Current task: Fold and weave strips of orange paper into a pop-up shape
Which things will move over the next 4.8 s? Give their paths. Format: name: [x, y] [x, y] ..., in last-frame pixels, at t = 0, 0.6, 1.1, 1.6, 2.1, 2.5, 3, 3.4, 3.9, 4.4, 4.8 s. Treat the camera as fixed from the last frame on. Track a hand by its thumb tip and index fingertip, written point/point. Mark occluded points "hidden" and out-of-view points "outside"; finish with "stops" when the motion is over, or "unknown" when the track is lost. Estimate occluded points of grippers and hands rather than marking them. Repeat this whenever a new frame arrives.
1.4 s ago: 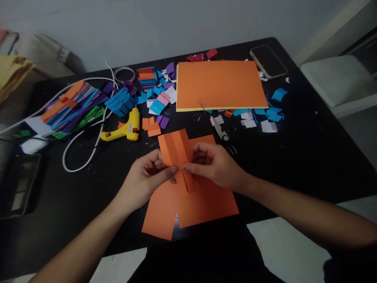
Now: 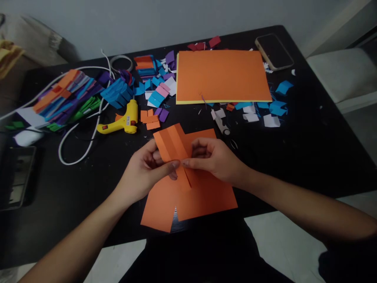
left hand: [182, 162]/[179, 148] [182, 164]/[178, 150] [180, 163]/[174, 150] [181, 164]/[175, 149] [180, 163]/[172, 154] [183, 168]/[184, 163] [173, 157]/[172, 166] [179, 162]/[184, 161] [175, 158]/[180, 160] [177, 160]/[178, 164] [180, 161]/[178, 169]
right hand: [181, 166]/[186, 154] [182, 170]/[186, 154] [181, 167]/[188, 153] [179, 168]/[181, 159] [180, 171]/[182, 165] [180, 168]/[180, 162] [181, 164]/[179, 160] [180, 165]/[179, 161] [183, 153]/[186, 161] [181, 154]/[185, 159] [180, 155]/[185, 158]

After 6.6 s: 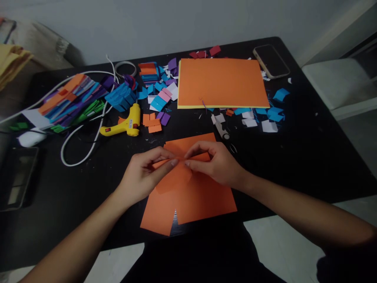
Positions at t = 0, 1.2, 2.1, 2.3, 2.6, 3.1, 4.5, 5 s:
small folded orange paper piece: [179, 167] [179, 163] [176, 164] [179, 149] [189, 151] [186, 153] [178, 164] [181, 161]
left hand: [178, 162]/[178, 163] [165, 157]/[173, 157] [160, 145]/[158, 141] [154, 144]/[160, 138] [183, 165]/[179, 164] [180, 161]/[175, 161] [172, 164]/[181, 159] [175, 163]/[176, 165]
right hand: [184, 164]/[186, 161] [188, 155]/[186, 154] [182, 167]/[187, 159] [185, 161]/[195, 152] [183, 164]/[189, 148] [181, 165]/[183, 158] [180, 165]/[181, 163] [185, 155]/[186, 158]

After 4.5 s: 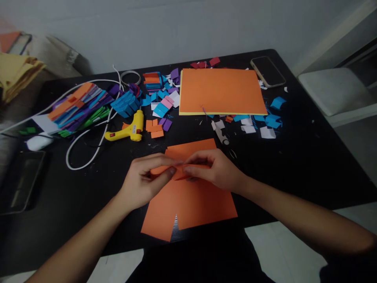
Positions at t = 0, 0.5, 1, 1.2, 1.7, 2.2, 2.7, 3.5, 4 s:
small folded orange paper piece: [180, 169] [183, 166] [184, 164] [183, 160] [183, 164] [181, 163] [180, 165] [184, 177] [184, 178]
left hand: [174, 168]/[183, 164] [176, 168]/[177, 170] [179, 167]/[176, 169] [180, 164]/[176, 165] [183, 169]/[180, 170] [182, 169]/[180, 171] [183, 169]/[180, 172] [176, 167]/[178, 167] [172, 173]/[182, 173]
right hand: [182, 170]/[183, 168] [186, 160]/[188, 163] [187, 162]/[186, 150] [183, 173]/[181, 160] [183, 172]/[183, 167] [182, 173]/[185, 170] [181, 173]/[183, 171] [186, 166]/[184, 163] [185, 169]/[186, 161]

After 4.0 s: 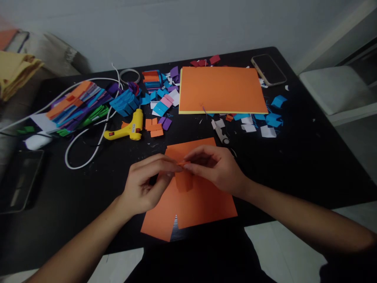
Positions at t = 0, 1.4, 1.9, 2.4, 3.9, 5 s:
small folded orange paper piece: [184, 177] [184, 175] [183, 176] [184, 175] [182, 167] [184, 168]
left hand: [171, 172]/[181, 172] [177, 167]/[179, 166] [178, 168]/[179, 168] [177, 168]/[179, 165] [175, 165]/[179, 165] [179, 168]/[177, 170]

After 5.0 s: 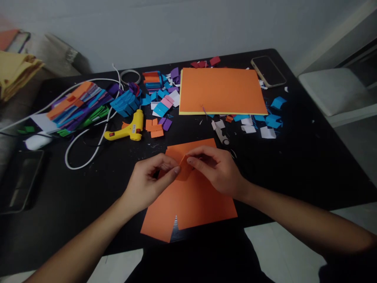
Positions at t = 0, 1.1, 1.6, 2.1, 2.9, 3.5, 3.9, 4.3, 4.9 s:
small folded orange paper piece: [184, 168] [184, 173] [185, 175] [182, 177] [184, 176] [184, 175] [183, 175] [184, 173] [184, 168]
left hand: [179, 168]/[177, 171] [178, 166]/[179, 166] [180, 168]/[181, 167] [179, 169]/[179, 170] [178, 167]/[178, 169] [179, 167]/[179, 168] [175, 164]/[175, 169] [177, 162]/[177, 169] [175, 154]/[172, 171]
right hand: [187, 162]/[185, 159] [184, 168]/[184, 166] [183, 170]/[183, 166] [183, 171]/[181, 167] [187, 164]/[184, 166] [183, 165]/[185, 168] [183, 166]/[185, 168] [186, 161]/[186, 164] [186, 166]/[179, 156]

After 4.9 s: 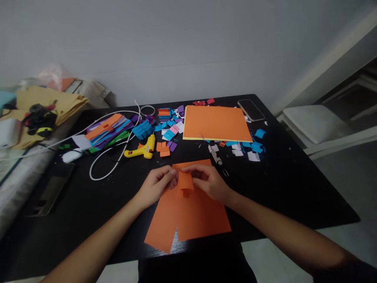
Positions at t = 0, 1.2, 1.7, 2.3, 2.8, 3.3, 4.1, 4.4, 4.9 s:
small folded orange paper piece: [186, 182] [182, 172] [176, 177] [191, 216] [189, 210] [199, 167] [196, 170] [192, 168] [192, 170]
black-handled scissors: [219, 162] [219, 162] [219, 162] [213, 150] [208, 156] [173, 148] [187, 166] stops
left hand: [180, 169]/[176, 184] [234, 192]/[237, 198] [248, 181]/[248, 174] [216, 173]/[212, 164] [187, 170]/[185, 162] [172, 166]/[168, 169] [173, 175]/[172, 170] [175, 174]/[174, 169] [182, 178]/[185, 176]
right hand: [188, 181]/[182, 172] [184, 175]/[185, 171] [193, 172]/[195, 179] [177, 211]/[171, 194] [191, 224]/[182, 198] [194, 173]/[192, 163] [190, 177]/[194, 171] [191, 174]/[192, 168] [189, 179]/[189, 171]

